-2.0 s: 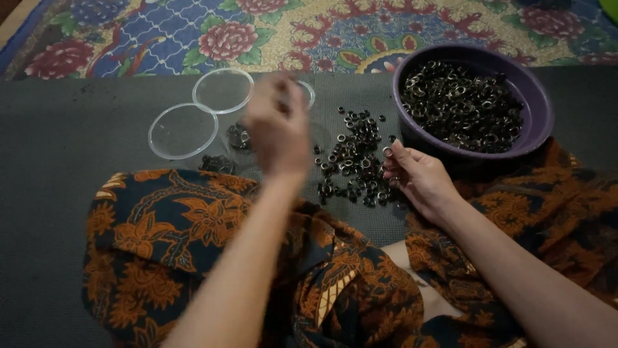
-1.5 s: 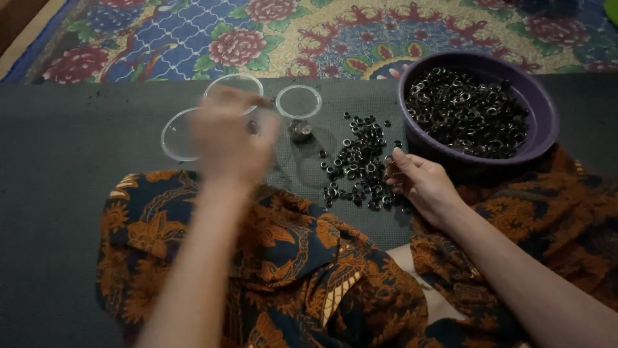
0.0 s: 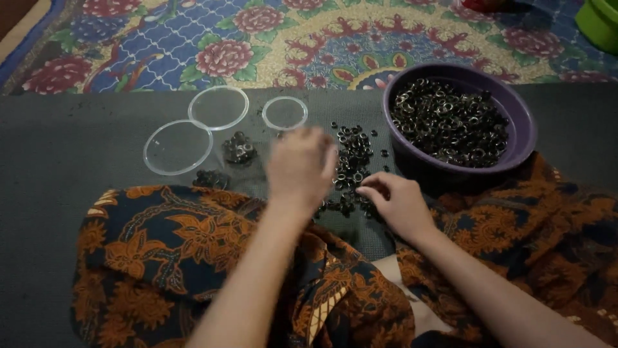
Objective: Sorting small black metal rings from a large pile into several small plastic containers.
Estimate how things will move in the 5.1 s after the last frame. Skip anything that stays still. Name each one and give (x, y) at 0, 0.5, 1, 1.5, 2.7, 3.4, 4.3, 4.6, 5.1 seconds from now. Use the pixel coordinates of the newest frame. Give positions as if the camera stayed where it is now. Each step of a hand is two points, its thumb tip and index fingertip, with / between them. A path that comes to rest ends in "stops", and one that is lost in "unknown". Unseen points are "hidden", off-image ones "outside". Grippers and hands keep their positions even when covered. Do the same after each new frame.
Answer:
left hand: (326, 148)/(325, 146) (364, 183)/(364, 184) (365, 172)/(360, 176) (361, 169)/(356, 174) (181, 136)/(180, 129) (329, 206)/(336, 208) (351, 185)/(352, 184) (345, 183)/(351, 182) (364, 189)/(357, 179)
right hand: (364, 191)/(363, 186) (371, 190)/(368, 176) (367, 188)/(372, 177) (372, 175)/(370, 176) (356, 207)/(351, 195) (355, 214)/(355, 209) (365, 184)/(361, 174) (367, 181)/(362, 171) (369, 178)/(367, 169)

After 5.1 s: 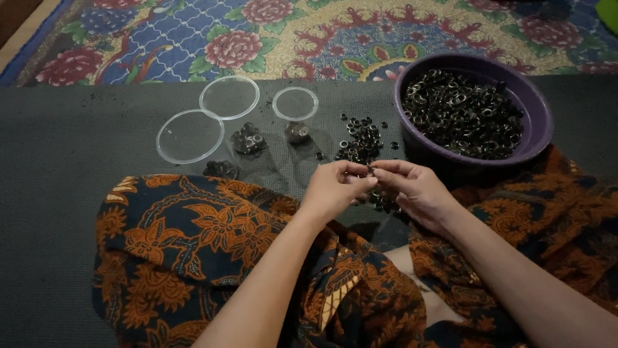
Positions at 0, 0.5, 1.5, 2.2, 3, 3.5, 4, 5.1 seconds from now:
small black metal ring: hidden hidden hidden hidden hidden hidden (357, 173) (166, 100)
left hand: (373, 182)/(365, 173) (363, 184)/(365, 173) (363, 187)/(364, 182) (303, 132)/(306, 130) (326, 188)/(324, 182) (331, 191)/(338, 190) (350, 161)/(353, 166) (167, 107)/(163, 88)
right hand: (377, 172)/(375, 163) (370, 180)/(368, 174) (372, 181)/(374, 181) (374, 168)/(372, 167) (368, 209)/(366, 187) (375, 204)/(380, 199) (368, 185)/(370, 179) (354, 207)/(356, 203)

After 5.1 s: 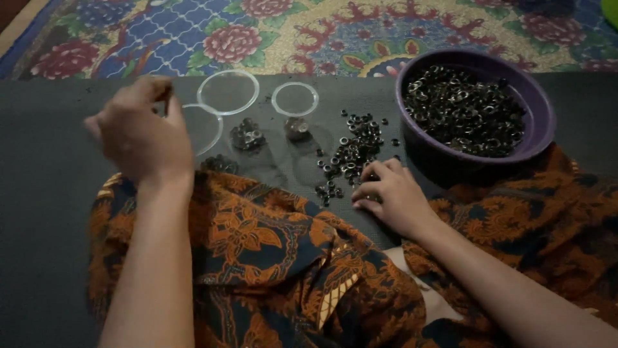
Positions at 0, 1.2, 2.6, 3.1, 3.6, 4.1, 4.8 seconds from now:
left hand: (169, 101)/(164, 82) (317, 196)/(318, 207) (195, 95)/(190, 119) (197, 103)/(160, 119) (343, 205)/(327, 159) (333, 175)/(329, 160) (357, 157)/(356, 164)
right hand: (356, 205)/(357, 201) (343, 200)/(341, 199) (361, 179)/(352, 171) (366, 177)/(356, 168) (383, 187)/(412, 170) (368, 184)/(370, 168) (365, 185)/(369, 161)

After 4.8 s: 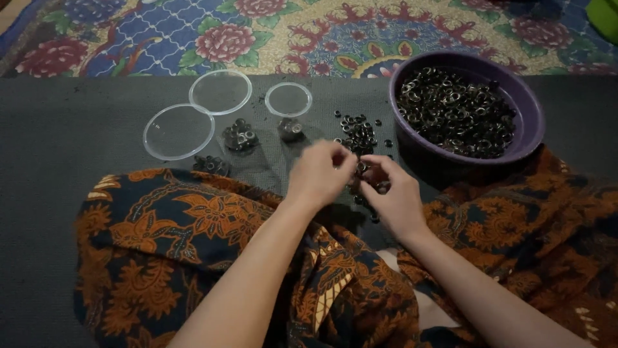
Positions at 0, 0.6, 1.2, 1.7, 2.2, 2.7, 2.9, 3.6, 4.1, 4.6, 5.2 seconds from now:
small black metal ring: hidden hidden hidden (355, 165) (366, 162) (368, 161) (365, 163) (362, 167) (276, 149) (182, 129) hidden
left hand: (348, 156)/(348, 163) (186, 96)/(181, 111) (345, 146)/(341, 153) (350, 164)/(353, 160) (365, 174)/(363, 162) (368, 172)/(361, 162) (366, 171)/(360, 164) (358, 171)/(356, 171) (338, 148)/(346, 159) (167, 123)/(168, 132) (286, 114)/(282, 109)
right hand: (356, 185)/(360, 161) (358, 185)/(360, 166) (363, 173)/(362, 167) (368, 171)/(363, 164) (375, 164)/(376, 157) (375, 164)/(372, 157) (370, 167)/(366, 162) (365, 175)/(364, 164) (372, 170)/(368, 163) (375, 175)/(364, 169) (363, 175)/(357, 170)

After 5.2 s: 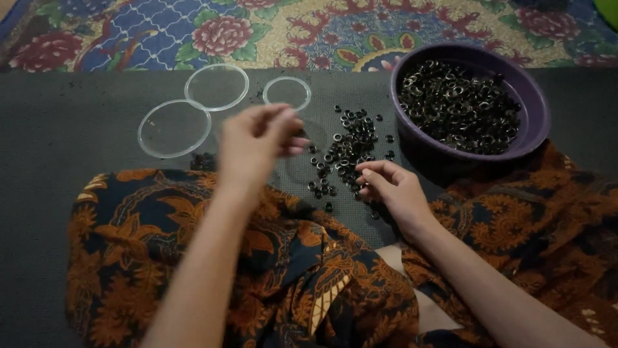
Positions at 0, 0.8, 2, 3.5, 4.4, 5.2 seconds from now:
left hand: (285, 110)/(281, 105) (298, 113)/(287, 103) (318, 184)/(312, 182) (332, 186)/(336, 185) (388, 179)/(377, 154) (372, 154)/(366, 151)
right hand: (365, 172)/(359, 166) (366, 173)/(360, 168) (372, 196)/(377, 184) (376, 194)/(371, 188) (393, 157)/(382, 152) (391, 157)/(384, 158)

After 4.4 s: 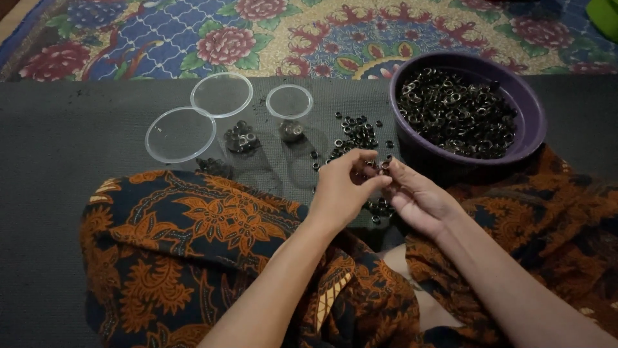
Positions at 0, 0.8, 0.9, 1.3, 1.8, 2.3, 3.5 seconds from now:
left hand: (387, 182)/(376, 158) (370, 158)/(364, 156) (366, 163)/(364, 160) (353, 170)/(362, 171) (189, 114)/(202, 88) (294, 153)/(303, 144) (320, 188)/(325, 174)
right hand: (392, 161)/(381, 156) (389, 161)/(382, 162) (386, 162)/(382, 161) (353, 182)/(356, 167) (379, 177)/(378, 169) (338, 203)/(334, 190) (358, 198)/(361, 189)

